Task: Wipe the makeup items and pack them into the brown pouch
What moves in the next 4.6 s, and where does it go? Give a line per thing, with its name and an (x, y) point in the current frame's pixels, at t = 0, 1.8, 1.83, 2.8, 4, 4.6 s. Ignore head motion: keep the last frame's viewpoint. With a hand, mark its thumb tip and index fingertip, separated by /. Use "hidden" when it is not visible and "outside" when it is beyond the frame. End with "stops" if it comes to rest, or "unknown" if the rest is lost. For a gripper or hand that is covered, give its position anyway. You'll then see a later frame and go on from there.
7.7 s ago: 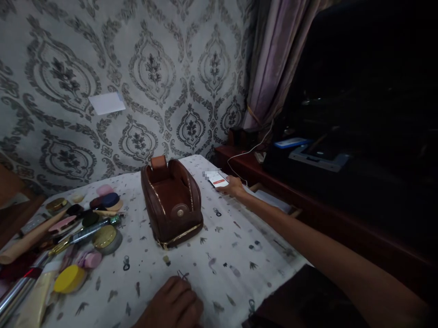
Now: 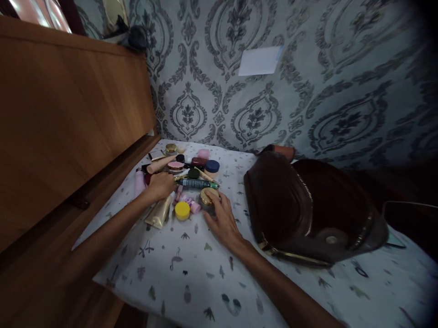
white wipe: hidden (157, 148) (157, 148) (240, 233) (218, 224) (214, 222)
square gold compact with glittery lid: hidden hidden hidden (242, 212) (232, 223) (230, 236)
right hand: (206, 211)/(205, 192) (207, 208)/(216, 187) (207, 208)/(215, 188) unknown

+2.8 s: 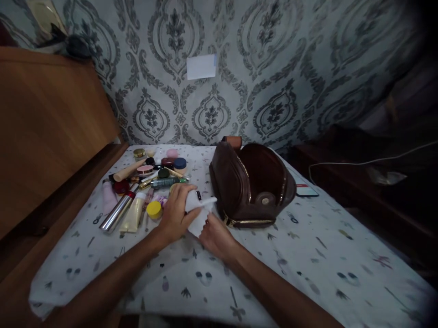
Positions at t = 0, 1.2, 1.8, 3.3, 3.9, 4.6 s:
white wipe: (198, 213) (182, 211) (179, 211) (184, 208) (176, 199) (185, 210)
square gold compact with glittery lid: (198, 196) (196, 208) (194, 219) (198, 203) (192, 206) (197, 206)
left hand: (200, 205)/(198, 189) (186, 205)/(184, 190) (182, 199)/(185, 201) (187, 210)/(189, 191) (180, 198)/(183, 186) (186, 213)/(190, 192)

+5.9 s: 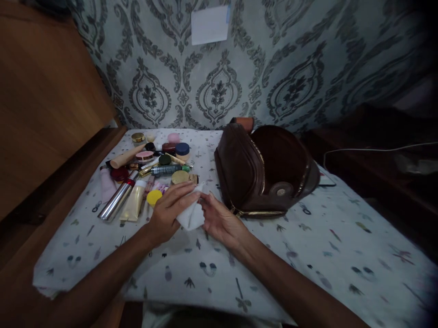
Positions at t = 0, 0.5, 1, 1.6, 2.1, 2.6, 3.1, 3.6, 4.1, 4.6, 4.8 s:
white wipe: (192, 214) (208, 209) (200, 219) (195, 212) (193, 201) (191, 201) (180, 200) (200, 211) (184, 194) (182, 199) (178, 197)
square gold compact with glittery lid: (194, 187) (207, 189) (210, 190) (207, 198) (205, 195) (210, 190) (208, 192) (203, 204) (205, 196) (204, 193) (201, 192)
left hand: (191, 208)/(202, 193) (197, 218)/(213, 213) (192, 219)/(209, 215) (199, 216)/(202, 184) (190, 197)/(191, 177) (194, 203)/(194, 188) (179, 187)/(184, 181) (195, 213)/(207, 199) (184, 191)/(185, 177) (187, 190)/(185, 177) (185, 187)/(183, 174)
right hand: (209, 194)/(200, 193) (212, 186)/(206, 190) (221, 182)/(207, 185) (207, 193)/(199, 190) (212, 188)/(204, 186) (222, 180)/(204, 183) (202, 201)/(196, 194) (192, 219)/(194, 215) (203, 197)/(195, 197) (222, 179)/(196, 186) (217, 181)/(194, 187)

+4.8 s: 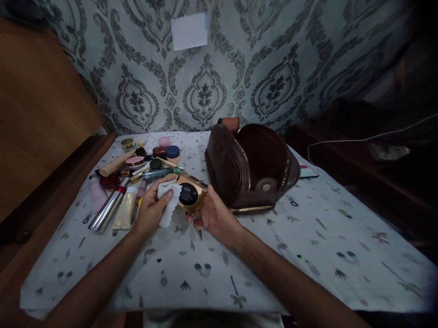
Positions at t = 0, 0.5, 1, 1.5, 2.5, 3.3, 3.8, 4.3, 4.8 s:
white wipe: (168, 200) (170, 200) (180, 207) (188, 215) (188, 216) (184, 212) (178, 202) (175, 188) (166, 189)
square gold compact with glittery lid: (190, 194) (203, 182) (254, 122) (249, 132) (243, 147) hidden hidden hidden hidden
frosted cream jar with gold lid: (172, 183) (172, 183) (172, 183) (172, 183) (172, 183) (172, 183) (174, 183) (182, 186) (178, 188)
left hand: (174, 190)/(173, 177) (171, 186)/(170, 177) (184, 197)/(180, 189) (194, 203)/(191, 198) (194, 204)/(191, 198) (180, 217)/(189, 215) (173, 207)/(182, 199) (174, 197)/(175, 176) (165, 186)/(169, 174)
right hand: (205, 181)/(183, 190) (203, 209)/(207, 168) (252, 133)/(253, 125) (226, 145)/(230, 143) (234, 136)/(233, 136) (176, 188)/(177, 174) (171, 192)/(171, 177) (176, 194)/(173, 176) (167, 201)/(172, 180)

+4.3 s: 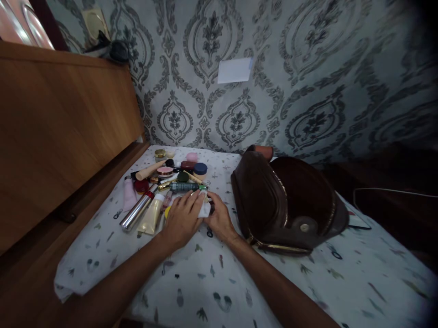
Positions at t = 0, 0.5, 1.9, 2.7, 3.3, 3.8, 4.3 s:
white wipe: (203, 206) (198, 206) (204, 222) (207, 226) (202, 223) stops
frosted cream jar with gold lid: (207, 204) (207, 207) (221, 225) (223, 226) (215, 223) stops
left hand: (200, 214)/(204, 194) (198, 203)/(202, 192) (209, 211)/(210, 209) (215, 223)/(209, 204) (205, 210)/(205, 205) stops
right hand: (201, 211)/(201, 193) (196, 217)/(202, 197) (230, 210)/(217, 210) (227, 209)/(216, 210) stops

